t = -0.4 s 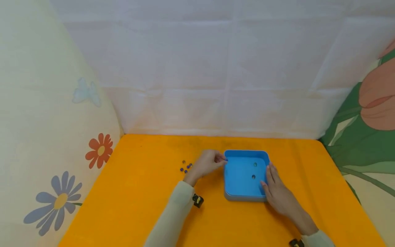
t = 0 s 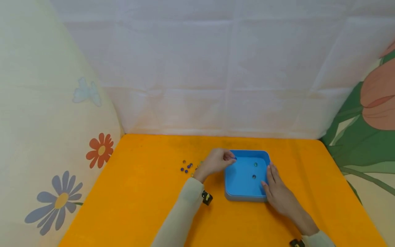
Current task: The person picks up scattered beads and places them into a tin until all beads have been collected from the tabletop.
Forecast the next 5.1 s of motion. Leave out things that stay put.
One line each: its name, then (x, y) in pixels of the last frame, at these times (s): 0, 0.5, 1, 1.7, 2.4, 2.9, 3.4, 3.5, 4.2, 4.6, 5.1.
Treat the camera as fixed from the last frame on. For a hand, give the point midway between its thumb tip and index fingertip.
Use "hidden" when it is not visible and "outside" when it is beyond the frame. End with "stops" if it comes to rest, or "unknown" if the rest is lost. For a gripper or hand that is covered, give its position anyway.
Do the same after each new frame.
dark blue glass bead: (235, 158) (241, 156) (247, 155) (256, 153) (264, 175) stops
left hand: (229, 161) (236, 158) (241, 156) (249, 157) (246, 155) (242, 157) (229, 159) (226, 160) (196, 178) (189, 184) (189, 184)

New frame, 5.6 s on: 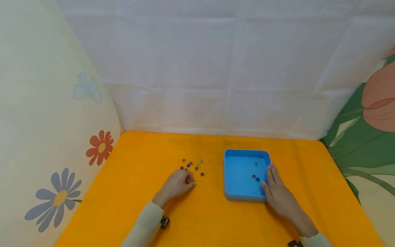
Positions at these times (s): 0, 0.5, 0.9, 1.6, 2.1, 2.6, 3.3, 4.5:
pale green glass bead: (195, 183) (195, 182) (196, 183) (200, 181) (203, 176) (207, 172) (217, 167) (236, 160)
left hand: (188, 184) (188, 184) (188, 184) (192, 181) (197, 177) (201, 173) (211, 169) (230, 161)

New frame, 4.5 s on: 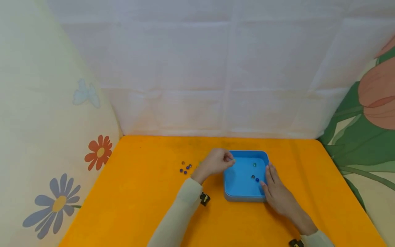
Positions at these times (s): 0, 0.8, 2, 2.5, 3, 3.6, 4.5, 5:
pale green glass bead: (235, 161) (241, 157) (255, 158) (252, 156) (252, 155) (263, 161) stops
left hand: (228, 162) (237, 159) (249, 158) (246, 158) (246, 156) (246, 156) (227, 162) (206, 169)

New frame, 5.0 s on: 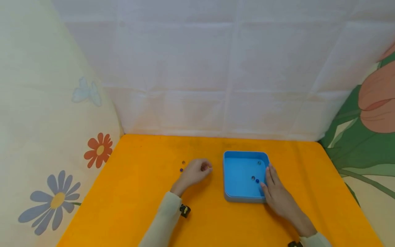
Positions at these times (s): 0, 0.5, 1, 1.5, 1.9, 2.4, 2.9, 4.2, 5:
left hand: (206, 169) (189, 174) (179, 177) (177, 173) (174, 172) (174, 172) (175, 172) (176, 171) (178, 169)

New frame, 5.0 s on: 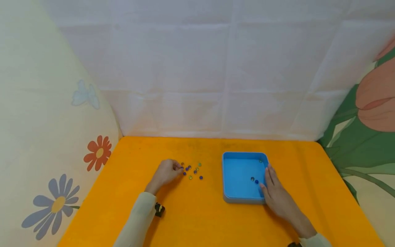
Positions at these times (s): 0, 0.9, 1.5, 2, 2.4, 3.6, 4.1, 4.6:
dark blue glass bead: (183, 168) (193, 162) (204, 162) (212, 161) (218, 160) (232, 157) (240, 155) (247, 156)
left hand: (176, 171) (187, 165) (199, 164) (206, 164) (212, 163) (226, 159) (235, 158) (241, 158)

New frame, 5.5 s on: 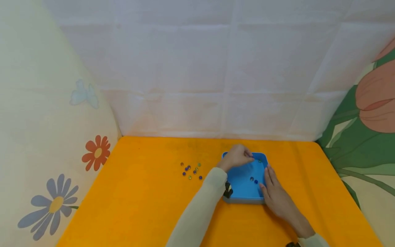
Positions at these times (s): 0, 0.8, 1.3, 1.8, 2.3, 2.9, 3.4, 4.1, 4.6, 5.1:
dark blue glass bead: (253, 157) (256, 172) (256, 172) hidden hidden hidden hidden hidden hidden hidden
left hand: (247, 159) (248, 161) (247, 160) (245, 161) (231, 168) (206, 168) (189, 169) (177, 175) stops

